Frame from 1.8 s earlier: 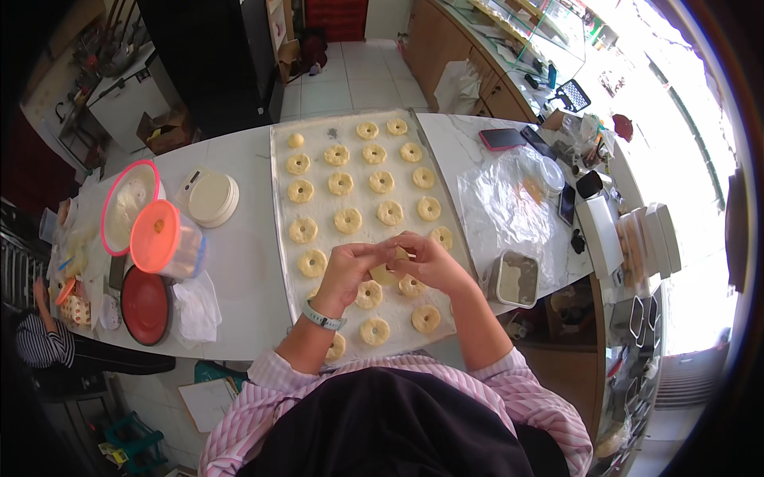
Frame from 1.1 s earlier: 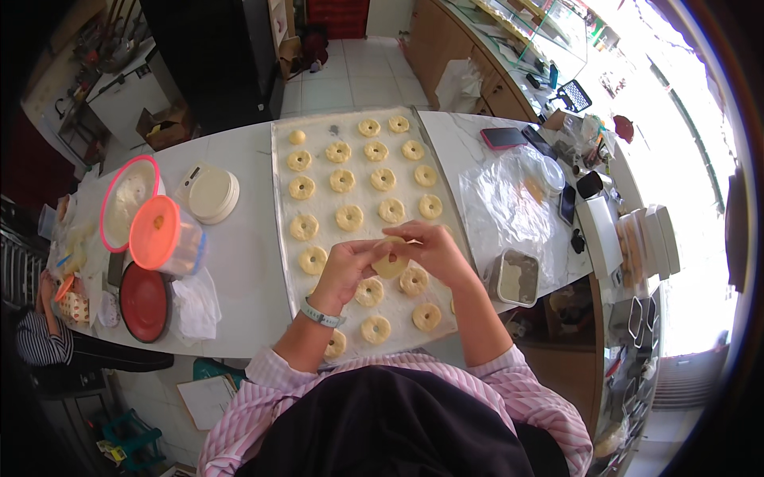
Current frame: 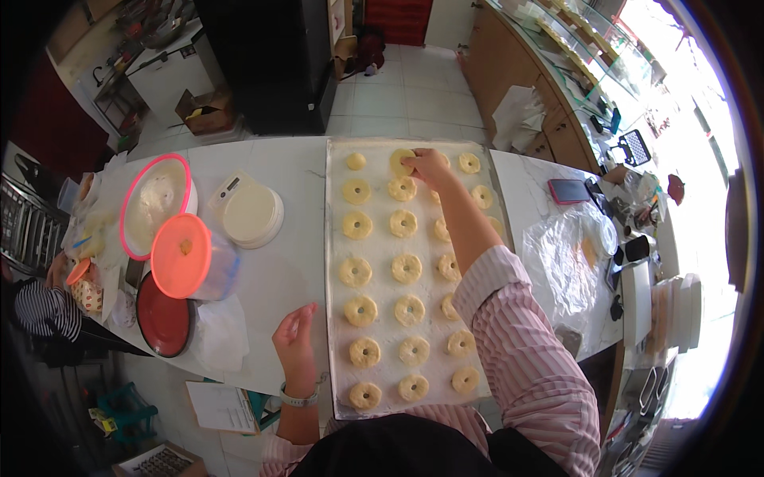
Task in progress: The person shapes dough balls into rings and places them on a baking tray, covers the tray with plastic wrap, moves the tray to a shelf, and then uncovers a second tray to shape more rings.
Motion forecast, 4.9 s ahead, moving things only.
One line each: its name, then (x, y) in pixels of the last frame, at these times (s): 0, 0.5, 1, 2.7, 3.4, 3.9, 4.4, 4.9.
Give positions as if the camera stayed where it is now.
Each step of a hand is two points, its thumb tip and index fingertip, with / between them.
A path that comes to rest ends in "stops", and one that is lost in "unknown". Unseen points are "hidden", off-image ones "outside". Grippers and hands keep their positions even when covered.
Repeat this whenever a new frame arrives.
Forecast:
raw dough piece: (356, 161) (356, 161) (356, 161) (367, 160) (357, 161) (353, 285) (406, 313) (424, 336)
left hand: (309, 311)/(313, 307) (327, 294)/(333, 290) (399, 288)/(415, 291) (265, 300)/(285, 289) (260, 303)/(279, 292) (329, 290)/(344, 291) (405, 317)/(413, 310) (418, 332)/(418, 314)
right hand: (404, 159)/(403, 155) (560, 261)/(560, 257) (558, 334)/(556, 331) (370, 167)/(365, 151) (362, 172)/(361, 166) (349, 301)/(352, 285) (407, 340)/(417, 323) (432, 333)/(435, 313)

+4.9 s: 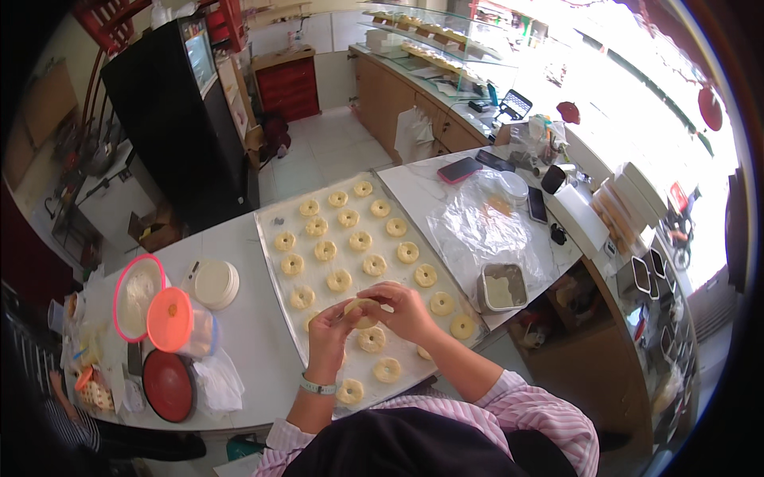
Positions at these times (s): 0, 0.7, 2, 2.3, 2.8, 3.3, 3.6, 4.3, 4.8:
raw dough piece: (362, 312) (385, 303) (384, 312) (385, 311) (387, 313) (385, 311) (382, 306) (386, 306) (362, 307)
left hand: (356, 311)/(353, 300) (372, 297)/(373, 291) (373, 302)/(376, 298) (375, 301)/(380, 299) (373, 300)/(378, 301) (370, 301)/(375, 298) (370, 300)/(374, 296) (379, 300)/(381, 298) (353, 299)/(353, 296)
right hand: (366, 307)/(361, 291) (393, 292)/(385, 285) (392, 301)/(383, 293) (395, 301)/(386, 293) (393, 306)/(382, 292) (390, 304)/(381, 291) (389, 303)/(378, 287) (393, 305)/(379, 288) (367, 305)/(358, 303)

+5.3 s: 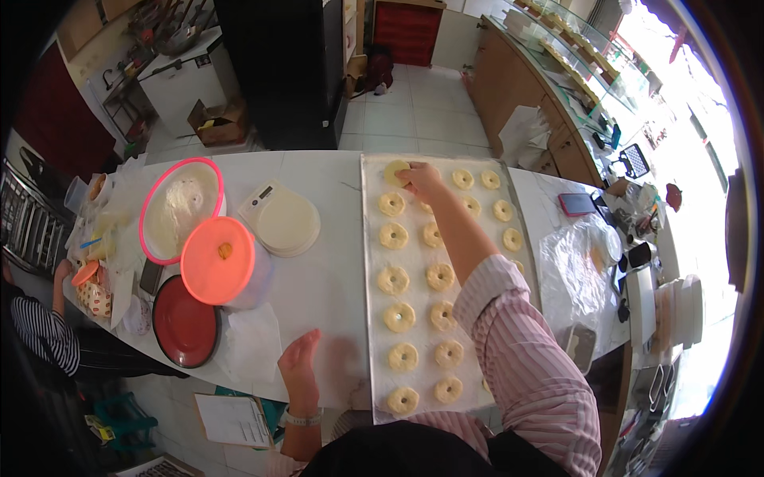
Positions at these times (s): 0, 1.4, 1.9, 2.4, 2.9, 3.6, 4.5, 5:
clear plastic sheet: (575, 272) (592, 294) (578, 300) (530, 410) (482, 368) (456, 223) (468, 228) (468, 228)
left hand: (309, 340)/(313, 336) (515, 355)/(508, 358) (541, 339)/(524, 306) (502, 393)/(534, 386) (385, 381)/(364, 368) (355, 177)/(351, 182) (308, 285)/(307, 281) (523, 331)/(517, 319)
right hand: (395, 172)/(393, 168) (566, 291)/(572, 281) (532, 363)/(539, 350) (556, 326)/(577, 289) (569, 319)/(571, 304) (525, 189)/(535, 171) (584, 319)/(589, 297) (600, 270)/(601, 270)

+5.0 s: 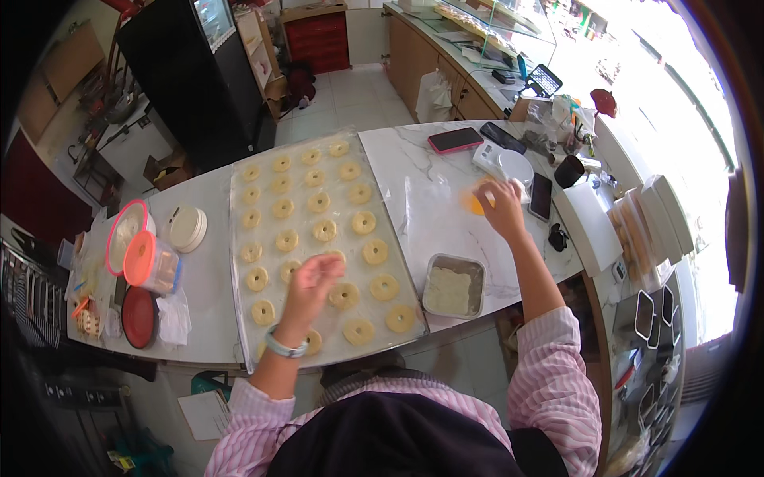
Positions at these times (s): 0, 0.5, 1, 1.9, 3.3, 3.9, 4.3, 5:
raw dough ring: (282, 163) (282, 163) (282, 163) (282, 163) (282, 163) (289, 219) (311, 222) (269, 308)
raw dough piece: (250, 173) (250, 173) (250, 173) (250, 173) (250, 173) (256, 215) (272, 217) (226, 293)
baking tray of dough rings: (313, 241) (313, 241) (313, 241) (313, 241) (312, 242) (292, 320) (298, 337) (240, 429)
clear plastic sheet: (301, 197) (301, 197) (301, 197) (301, 197) (301, 197) (283, 266) (309, 280) (245, 389)
clear plastic sheet: (448, 215) (323, 203) (307, 293) (297, 311) (297, 311) (278, 394) (276, 417) outside
metal flour tin: (454, 286) (454, 286) (454, 286) (466, 265) stops
left hand: (339, 268)/(340, 259) (276, 213)/(277, 185) (235, 345)/(234, 338) (252, 332)/(247, 344) (320, 354)/(338, 352) (271, 438)/(276, 426) (268, 452)/(273, 440) outside
right hand: (479, 194)/(481, 193) (403, 191)/(398, 185) (402, 322)/(393, 316) (467, 288)/(472, 278) (424, 323)/(433, 324) (348, 191)/(345, 188) (336, 203)/(342, 203) (285, 306)/(295, 317)

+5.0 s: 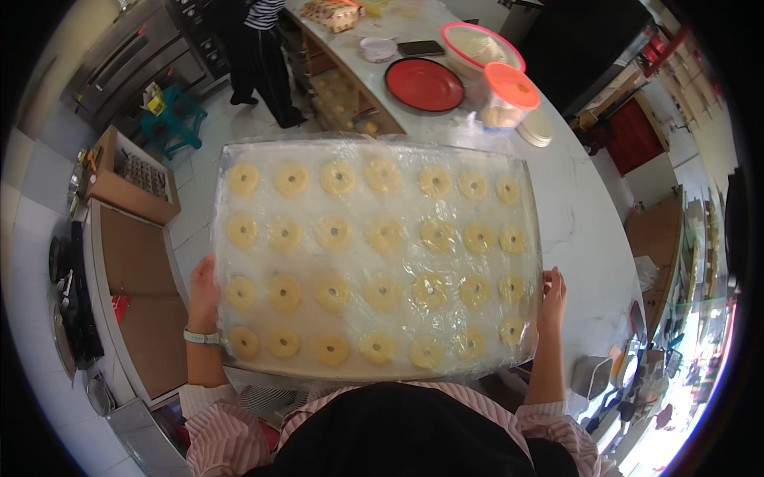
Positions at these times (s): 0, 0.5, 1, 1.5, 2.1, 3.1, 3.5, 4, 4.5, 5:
raw dough ring: (511, 237) (357, 152) (296, 101) (316, 80) (327, 63) hidden hidden hidden hidden hidden
raw dough piece: (509, 190) (334, 117) (280, 82) (304, 64) (316, 53) hidden hidden hidden hidden hidden
baking tray of dough rings: (380, 256) (251, 218) (231, 154) (254, 112) (290, 108) (339, 84) stops
clear plastic sheet: (460, 256) (326, 189) (277, 132) (300, 104) (318, 81) hidden hidden hidden hidden hidden
clear plastic sheet: (292, 262) (179, 243) (182, 171) (216, 122) (258, 118) (339, 84) stops
baking tray of dough balls: hidden hidden hidden hidden hidden (328, 106) (337, 121) (319, 119) (301, 130) (307, 127)
clear plastic cover sheet: hidden hidden hidden hidden hidden hidden hidden (318, 118) (300, 129) (306, 125)
left hand: (210, 257)/(226, 257) (145, 273)/(158, 272) (154, 229)/(162, 228) (184, 161)/(192, 163) (224, 141)/(232, 144) (324, 84)/(328, 98) (339, 122)/(341, 130) (303, 139)/(309, 145) (267, 158)/(275, 164) (278, 151)/(286, 157)
right hand: (557, 269)/(542, 277) (415, 159)/(417, 171) (334, 102)/(341, 114) (339, 77)/(347, 88) (326, 85)/(332, 80) (342, 206)/(344, 205) (353, 210)/(354, 210) (354, 170)/(353, 178) (357, 139)/(351, 143) (356, 146)/(352, 152)

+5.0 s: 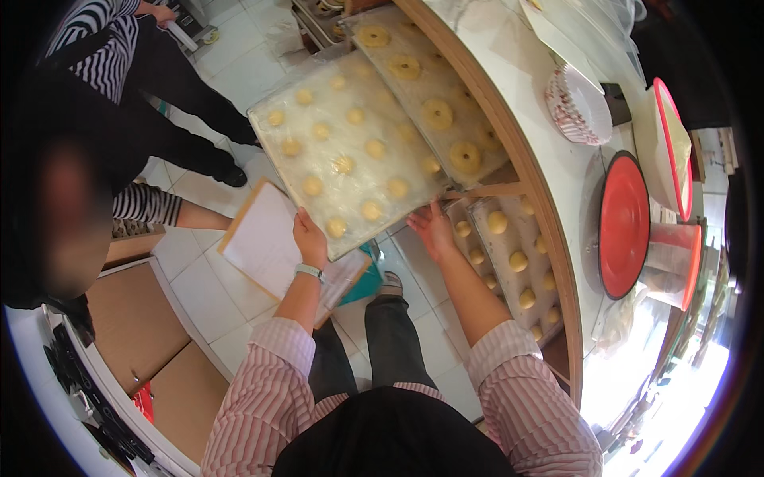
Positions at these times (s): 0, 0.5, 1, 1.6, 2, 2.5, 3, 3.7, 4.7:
baking tray of dough balls: (346, 149) (352, 147) (327, 159) (257, 214) (234, 284) (389, 350) (530, 401) (613, 391) (630, 388)
clear plastic cover sheet: (346, 149) (352, 147) (326, 159) (253, 216) (230, 289) (391, 360) (533, 412) (623, 398) (641, 384)
left hand: (302, 208)/(316, 209) (309, 204)/(323, 206) (269, 233)/(282, 233) (187, 316)/(199, 312) (140, 363)/(151, 356) (165, 339)/(163, 319) (368, 426)/(373, 405) (548, 440)/(539, 438) (669, 331)/(666, 326)
right hand: (435, 197)/(423, 196) (442, 199)/(434, 197) (440, 189)/(429, 188) (372, 240)/(367, 230) (336, 373)/(338, 352) (404, 469)/(412, 454) (522, 455)/(523, 441) (531, 458)/(539, 449) (632, 412)/(628, 410)

